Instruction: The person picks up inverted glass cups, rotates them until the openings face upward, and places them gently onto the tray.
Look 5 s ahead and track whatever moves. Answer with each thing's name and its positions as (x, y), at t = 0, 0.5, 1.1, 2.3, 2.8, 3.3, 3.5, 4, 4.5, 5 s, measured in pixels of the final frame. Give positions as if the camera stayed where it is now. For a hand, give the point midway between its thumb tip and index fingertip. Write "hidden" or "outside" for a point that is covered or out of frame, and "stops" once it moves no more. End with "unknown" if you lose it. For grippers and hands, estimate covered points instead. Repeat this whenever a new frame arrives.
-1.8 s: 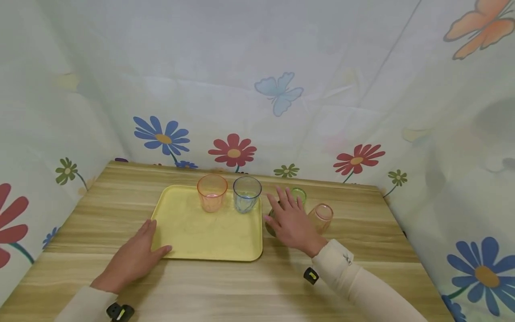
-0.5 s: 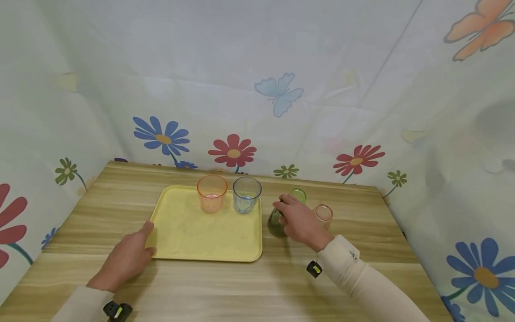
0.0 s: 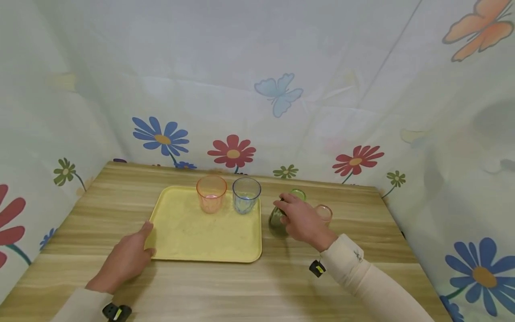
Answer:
dark green glass cup: (278, 220) (279, 219) (276, 217) (266, 217) (261, 217) (256, 217) (254, 217) (247, 217) (243, 217) (239, 216)
right hand: (272, 209) (272, 210) (268, 210) (259, 210) (253, 210) (248, 211) (246, 211) (240, 210) (235, 210) (231, 209)

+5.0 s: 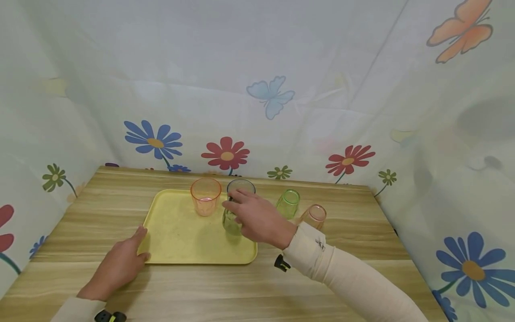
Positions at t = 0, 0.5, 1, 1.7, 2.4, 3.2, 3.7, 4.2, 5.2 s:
dark green glass cup: (233, 217) (230, 217) (224, 218) (214, 217) (205, 216) (196, 216) (191, 215) stops
left hand: (146, 237) (146, 237) (146, 237) (146, 237) (146, 237) (157, 234) (176, 218) (184, 214) (183, 212)
right hand: (226, 211) (222, 211) (216, 212) (207, 211) (197, 211) (190, 207) (191, 201) (192, 197) (199, 194)

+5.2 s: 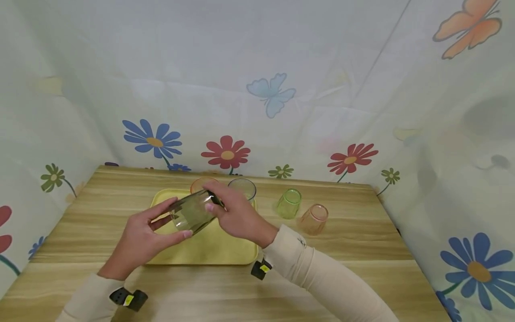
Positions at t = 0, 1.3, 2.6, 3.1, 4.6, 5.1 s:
dark green glass cup: (192, 212) (179, 211) (177, 207) (173, 197) (168, 175) (169, 174)
left hand: (182, 213) (177, 200) (165, 195) (161, 185) (160, 165) (159, 164)
right hand: (198, 195) (178, 211) (184, 194) (177, 184) (176, 165) (176, 165)

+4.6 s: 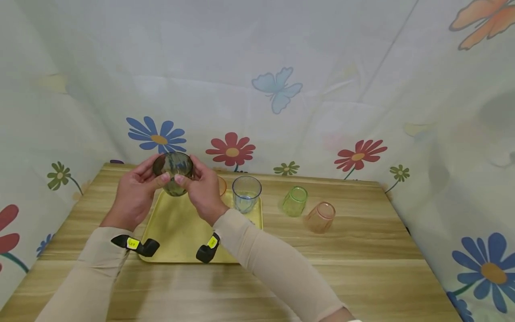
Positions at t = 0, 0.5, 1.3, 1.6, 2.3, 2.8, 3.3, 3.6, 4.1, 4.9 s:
dark green glass cup: (173, 174) (173, 172) (171, 176) (170, 177) (170, 181) (170, 186) (171, 188) (171, 190) stops
left hand: (164, 163) (164, 162) (162, 165) (162, 167) (161, 171) (161, 175) (160, 179) (161, 181) stops
right hand: (180, 163) (180, 163) (180, 165) (180, 168) (176, 173) unknown

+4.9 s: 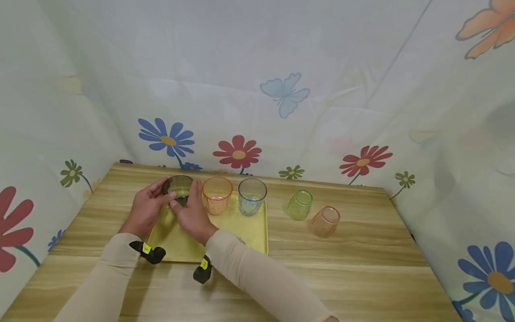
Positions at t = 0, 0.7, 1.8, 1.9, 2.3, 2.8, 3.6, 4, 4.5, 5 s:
left hand: (170, 183) (171, 179) (184, 204) unknown
right hand: (182, 187) (178, 193) (209, 214) (213, 214) (228, 213) (246, 211) (271, 206) (278, 206) (287, 205) (300, 206)

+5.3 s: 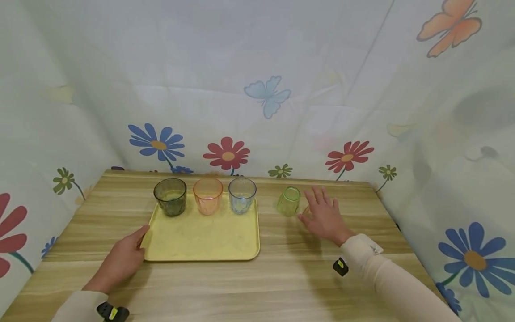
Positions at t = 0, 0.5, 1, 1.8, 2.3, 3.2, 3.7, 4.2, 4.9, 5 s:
light orange glass cup: (312, 216) (312, 216) (313, 215) (311, 216) (310, 217) (306, 217) (303, 217) (296, 217) (287, 216) (286, 217)
right hand: (296, 200) (300, 203) (303, 207) (302, 207) (299, 208) (294, 207) (291, 210) (284, 210) (277, 208) (275, 208)

